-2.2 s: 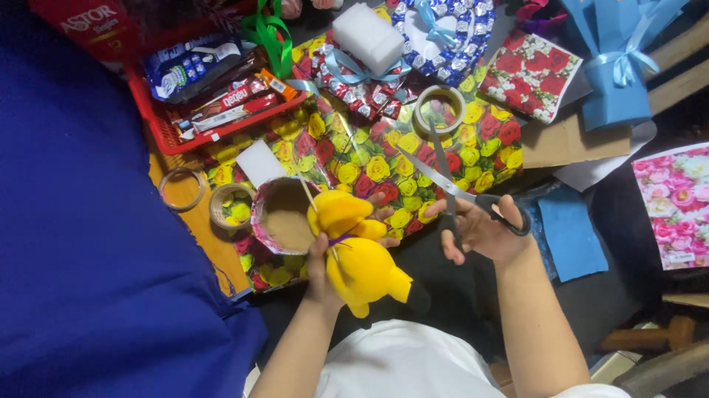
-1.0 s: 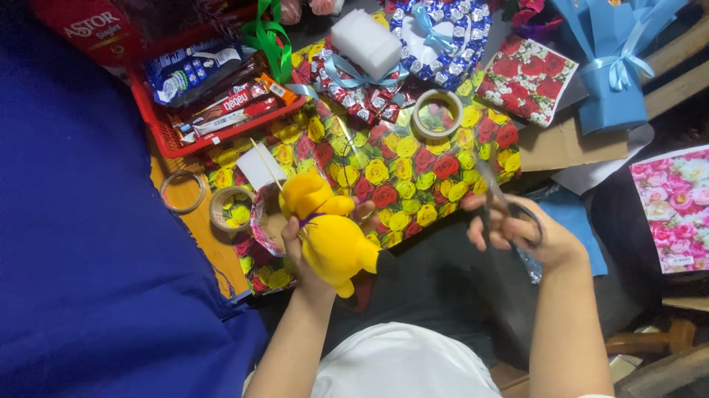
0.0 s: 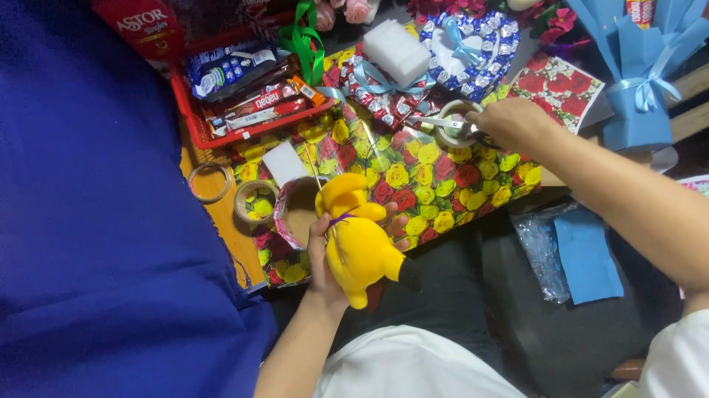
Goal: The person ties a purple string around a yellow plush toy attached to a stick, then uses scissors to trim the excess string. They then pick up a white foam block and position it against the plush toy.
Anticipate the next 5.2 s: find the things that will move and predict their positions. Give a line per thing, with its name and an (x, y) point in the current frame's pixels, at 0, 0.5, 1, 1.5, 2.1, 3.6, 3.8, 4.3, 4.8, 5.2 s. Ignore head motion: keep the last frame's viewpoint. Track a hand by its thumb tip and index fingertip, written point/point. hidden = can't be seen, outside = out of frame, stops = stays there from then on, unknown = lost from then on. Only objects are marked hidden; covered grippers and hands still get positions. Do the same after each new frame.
yellow Pikachu plush toy on a stick: (356, 235) (330, 247) (331, 241) (335, 240) (335, 249) (362, 244) (361, 233) (403, 249) (424, 249) (436, 259)
loose piece of purple string: (371, 166) (371, 166) (371, 166) (371, 166) (371, 181) (401, 55) (403, 55) stops
left hand: (323, 204)/(368, 189) (291, 211)/(363, 192) (289, 213)/(365, 187) (294, 216)/(362, 185) (290, 225)/(364, 194) (358, 266)/(357, 236) (361, 262)/(361, 230) (404, 269)/(397, 256) (439, 275)/(411, 231) (443, 286)/(424, 246)
right hand: (497, 134)/(474, 118) (500, 135)/(476, 118) (502, 131)/(481, 122) (504, 126)/(486, 124) (392, 264)/(381, 262) (398, 24)/(396, 13) (385, 44)/outside (416, 181)/(402, 174) (435, 195)/(431, 195) (452, 204)/(443, 204)

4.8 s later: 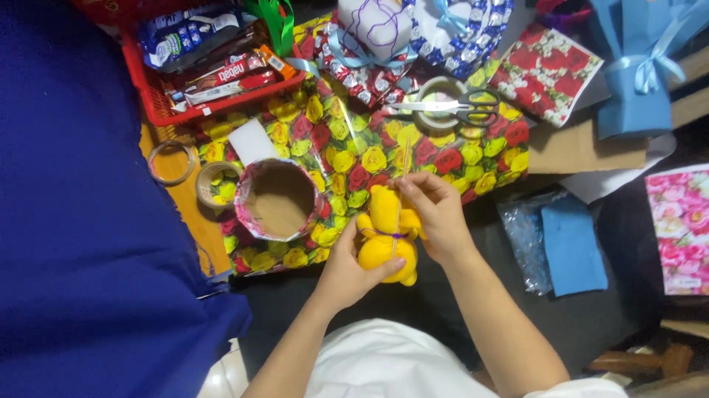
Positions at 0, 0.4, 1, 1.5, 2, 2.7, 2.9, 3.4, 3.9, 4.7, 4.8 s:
yellow Pikachu plush toy on a stick: (389, 239) (401, 250) (383, 266) (373, 280) (369, 277) (363, 275) (363, 273) (366, 152) (375, 140) (347, 187) (349, 190)
round cardboard container with pink floral wrap: (277, 199) (277, 199) (277, 199) (277, 199) (277, 199) (277, 199) (277, 199) (266, 213) (294, 205) (290, 211) (290, 211)
left hand: (403, 266)/(378, 220) (408, 278)/(392, 235) (385, 301)/(367, 241) (372, 311)/(349, 247) (369, 307)/(347, 246) (341, 277)/(351, 236) (336, 268)/(358, 238) (291, 244)/(262, 224) (317, 242)/(291, 232) (349, 223)/(330, 202) (350, 222)/(333, 200)
right hand: (399, 181)/(395, 182) (417, 191)/(409, 192) (401, 202)/(397, 204) (400, 209)/(414, 174) (405, 207)/(414, 179) (384, 235)/(379, 217) (394, 239)/(387, 223) (400, 190)/(391, 187) (401, 188)/(392, 186) (377, 240)/(365, 232) (368, 244)/(359, 244)

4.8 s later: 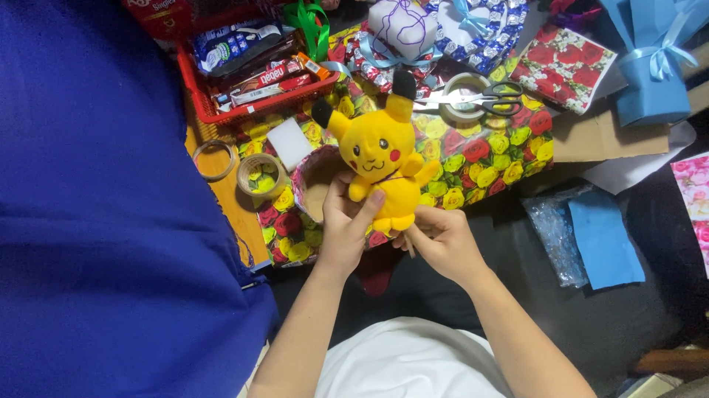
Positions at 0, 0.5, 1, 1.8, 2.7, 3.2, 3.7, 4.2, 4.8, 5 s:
yellow Pikachu plush toy on a stick: (382, 168) (421, 190) (450, 152) (411, 131) (497, 119) (528, 147) (499, 153) (477, 159) (462, 165) (475, 162)
small white foam block: (290, 143) (290, 143) (290, 143) (286, 138) (334, 209) (387, 235) (391, 242) (396, 264) (397, 271) (396, 272)
left hand: (384, 194)/(368, 178) (414, 224)/(389, 195) (319, 159)/(312, 159) (294, 150)/(283, 128) (339, 218)/(326, 195) (392, 248)/(379, 220) (403, 252)/(388, 221) (405, 248)/(401, 225) (408, 256)/(407, 246) (409, 257)/(411, 250)
right hand: (400, 221)/(391, 221) (426, 205)/(421, 186) (435, 150)/(441, 146) (415, 147)/(424, 100) (488, 132)/(496, 111) (526, 175)/(525, 146) (495, 161)/(492, 149) (479, 157)/(468, 146) (459, 170)/(454, 154) (468, 166)/(466, 152)

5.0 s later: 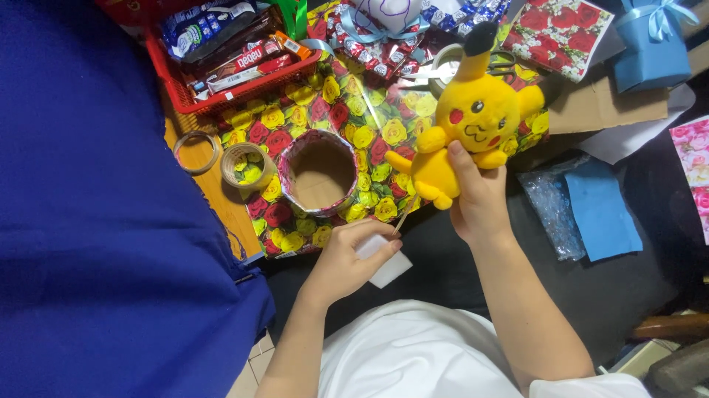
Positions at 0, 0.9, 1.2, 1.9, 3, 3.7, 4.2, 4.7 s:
yellow Pikachu plush toy on a stick: (463, 140) (454, 138) (451, 141) (479, 137) (509, 137) (509, 144) (503, 152) (490, 154)
small white foam block: (383, 260) (387, 263) (388, 264) (389, 256) (385, 243) stops
left hand: (397, 243)/(399, 236) (395, 244)/(404, 240) (397, 245)/(403, 244) (402, 251)/(399, 236) (405, 250)/(386, 220) stops
right hand: (455, 144)/(454, 130) (454, 139)/(448, 128) (449, 144)/(443, 131) (486, 130)/(440, 131) (511, 155)/(461, 129) (507, 162)/(457, 134) (489, 177)/(448, 143) (473, 184)/(434, 150)

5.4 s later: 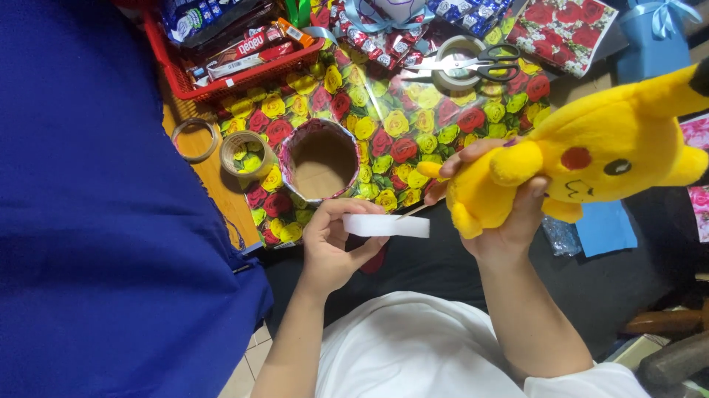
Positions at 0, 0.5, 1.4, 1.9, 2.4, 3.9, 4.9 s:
yellow Pikachu plush toy on a stick: (559, 160) (549, 172) (529, 186) (523, 184) (505, 178) (462, 144) (473, 147)
small white foam block: (387, 226) (387, 225) (384, 225) (385, 225) (382, 229) (371, 227) (379, 227)
left hand: (391, 240)/(369, 211) (391, 240)/(369, 212) (392, 240)/(374, 215) (393, 239)/(374, 214) (392, 239)/(373, 216) (377, 228)/(358, 205) (388, 233)/(370, 211)
right hand: (542, 189)/(500, 142) (539, 202)/(502, 142) (507, 215)/(473, 161) (494, 210)/(454, 167) (493, 197)/(438, 171) (501, 136)/(468, 121) (484, 120)/(490, 109)

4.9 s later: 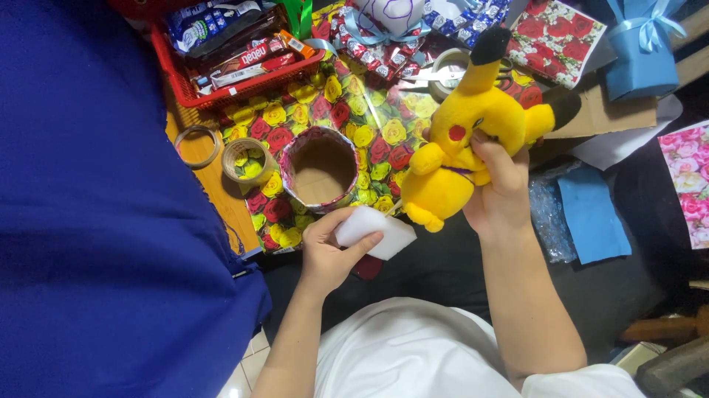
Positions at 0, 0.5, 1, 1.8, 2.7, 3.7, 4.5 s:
yellow Pikachu plush toy on a stick: (463, 155) (535, 132) (512, 148) (517, 160) (512, 171) (489, 149) (470, 142)
small white foam block: (376, 233) (364, 225) (370, 224) (369, 223) (368, 221) (370, 234) (365, 227)
left hand: (384, 240)/(367, 218) (363, 238)/(349, 212) (370, 244)/(357, 218) (373, 242)/(354, 225) (375, 237)/(353, 234) (359, 221)/(353, 196) (382, 232)/(349, 197)
right hand: (473, 130)/(478, 119) (567, 113)/(548, 85) (545, 128)/(529, 92) (545, 151)/(541, 107) (542, 166)/(552, 129) (512, 130)/(508, 118) (441, 153)/(431, 140)

